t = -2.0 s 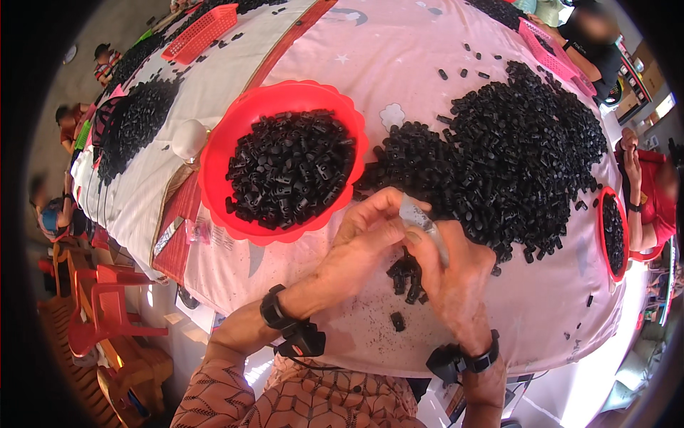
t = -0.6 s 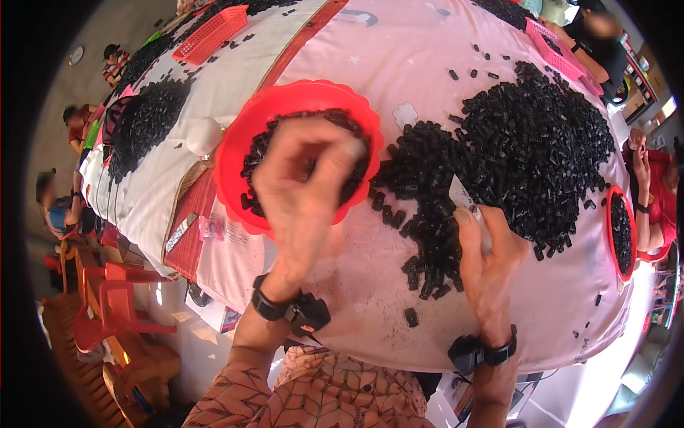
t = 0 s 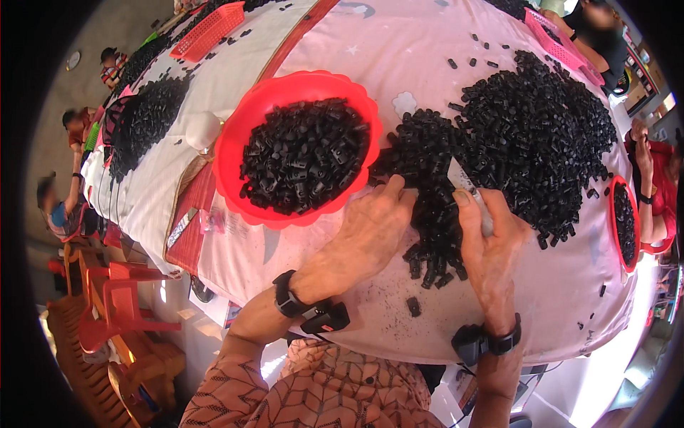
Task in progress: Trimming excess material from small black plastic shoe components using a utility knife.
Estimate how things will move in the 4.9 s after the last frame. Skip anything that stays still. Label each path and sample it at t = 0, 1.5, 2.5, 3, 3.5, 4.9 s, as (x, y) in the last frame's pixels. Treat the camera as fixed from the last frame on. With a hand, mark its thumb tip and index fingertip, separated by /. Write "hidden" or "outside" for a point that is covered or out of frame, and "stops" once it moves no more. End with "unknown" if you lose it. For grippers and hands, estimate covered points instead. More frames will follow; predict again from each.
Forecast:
utility knife: (469, 193) (477, 188) (468, 195) (446, 205) (441, 212) (435, 208)
left hand: (392, 214)/(409, 195) (422, 193)/(433, 172) (414, 178)/(432, 168) (410, 177)/(429, 167) (409, 180)/(427, 168) (415, 191)/(431, 181)
right hand: (460, 195)/(474, 200) (466, 197)/(479, 186) (461, 203)/(470, 187) (442, 215)/(453, 195) (432, 222)/(446, 194) (426, 220)/(443, 198)

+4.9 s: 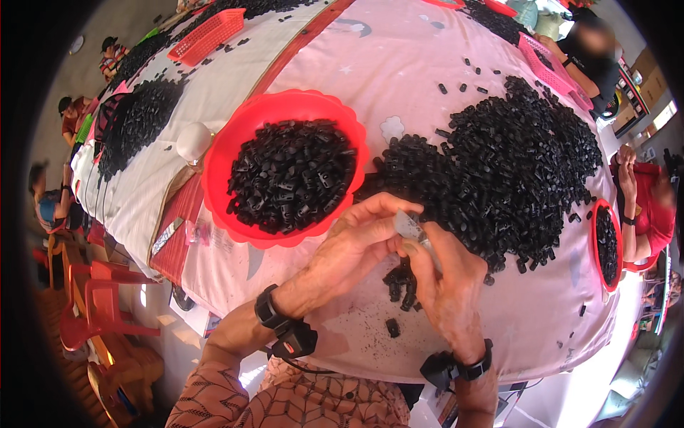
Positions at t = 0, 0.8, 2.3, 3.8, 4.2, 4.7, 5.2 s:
utility knife: (417, 235) (447, 225) (439, 229) (459, 221) (456, 222) (452, 223) (452, 226)
left hand: (398, 219)/(414, 209) (401, 217)/(411, 215) (397, 220)/(410, 204) (408, 238)/(420, 205) (409, 238)/(417, 201) (402, 226)/(413, 210) (394, 207)/(412, 197)
right hand: (407, 246)/(425, 226) (441, 230)/(453, 217) (430, 235)/(444, 224) (453, 226)/(465, 216) (450, 227)/(462, 217) (445, 229)/(459, 218) (443, 232)/(458, 220)

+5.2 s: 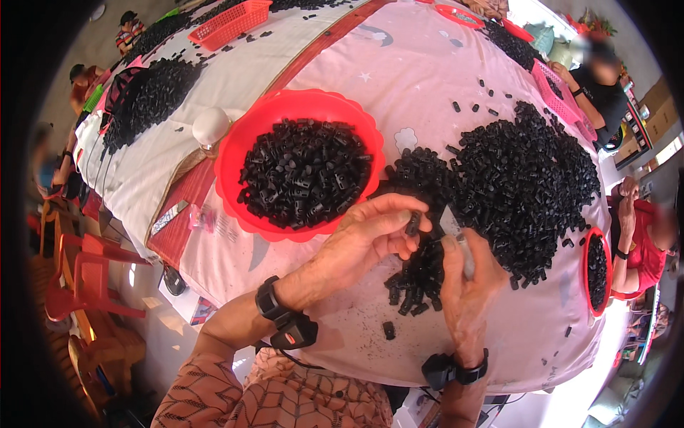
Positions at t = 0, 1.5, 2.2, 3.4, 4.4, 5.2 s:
utility knife: (457, 238) (424, 249) (427, 245) (466, 241) stops
left hand: (407, 214)/(424, 207) (403, 215)/(421, 209) (409, 231)/(427, 222) (383, 187)/(384, 178) (393, 256)/(407, 237) (406, 228)/(415, 211)
right hand: (448, 242)/(463, 232) (416, 256)/(432, 242) (422, 252)/(435, 239) (455, 247)/(471, 236) (453, 238)/(469, 232) (457, 242)/(470, 235)

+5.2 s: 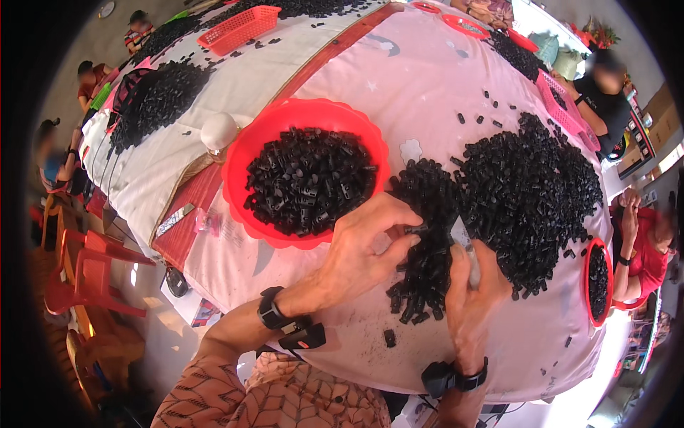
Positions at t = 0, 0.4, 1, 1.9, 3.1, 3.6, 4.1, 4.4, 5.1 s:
utility knife: (466, 247) (460, 247) (428, 266) (444, 256) (430, 262) (428, 264) (424, 260) (471, 252) (453, 251)
small black plastic component: (415, 229) (425, 241) (417, 232) (420, 245) (420, 233) (421, 236) (418, 235) (420, 247) (423, 245)
left hand: (409, 237)/(417, 221) (414, 249)/(423, 231) (409, 230)/(422, 219) (411, 237)/(424, 228) (407, 232)/(424, 223) (406, 229)/(421, 226) (406, 234)/(417, 230) (414, 239)/(428, 235) (412, 247)/(424, 235)
right hand: (458, 252)/(471, 244) (453, 250)/(462, 245) (415, 273)/(430, 257) (432, 261)/(447, 250) (417, 268)/(434, 256) (416, 269)/(432, 259) (415, 266)/(429, 259) (457, 256)/(468, 250) (443, 255)/(457, 250)

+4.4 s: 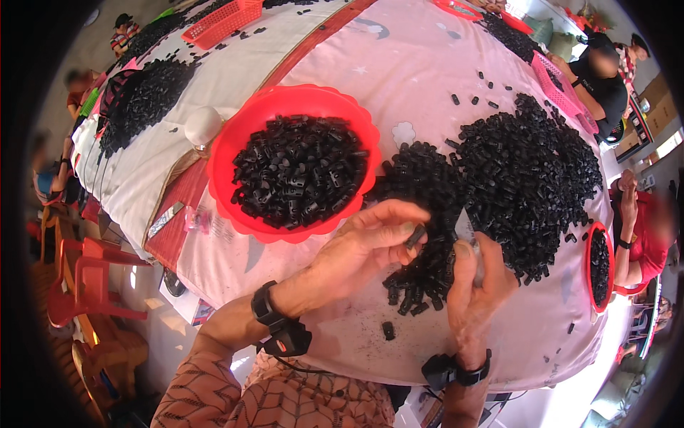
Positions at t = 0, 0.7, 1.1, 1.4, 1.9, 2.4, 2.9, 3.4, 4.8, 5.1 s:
utility knife: (469, 241) (450, 240) (427, 252) (427, 251) (424, 252) (426, 251) (426, 251) (424, 253) (453, 236) (450, 238)
small black plastic component: (415, 236) (418, 234) (416, 223) (415, 223) (414, 225) (416, 223) (415, 224) (414, 225) (430, 233) (428, 235)
left hand: (408, 229)/(422, 223) (406, 237)/(418, 223) (400, 224)/(418, 206) (398, 223)/(416, 209) (398, 222)/(415, 210) (397, 221)/(416, 211) (397, 221)/(416, 213) (398, 219)/(416, 212) (409, 236)/(422, 223) (410, 239)/(421, 225)
right hand: (455, 245)/(466, 238) (440, 244)/(455, 238) (414, 259)/(434, 247) (414, 258)/(434, 248) (411, 261)/(430, 251) (414, 257)/(433, 247) (412, 258)/(430, 249) (412, 258)/(430, 249) (442, 241)/(459, 234) (440, 245)/(455, 237)

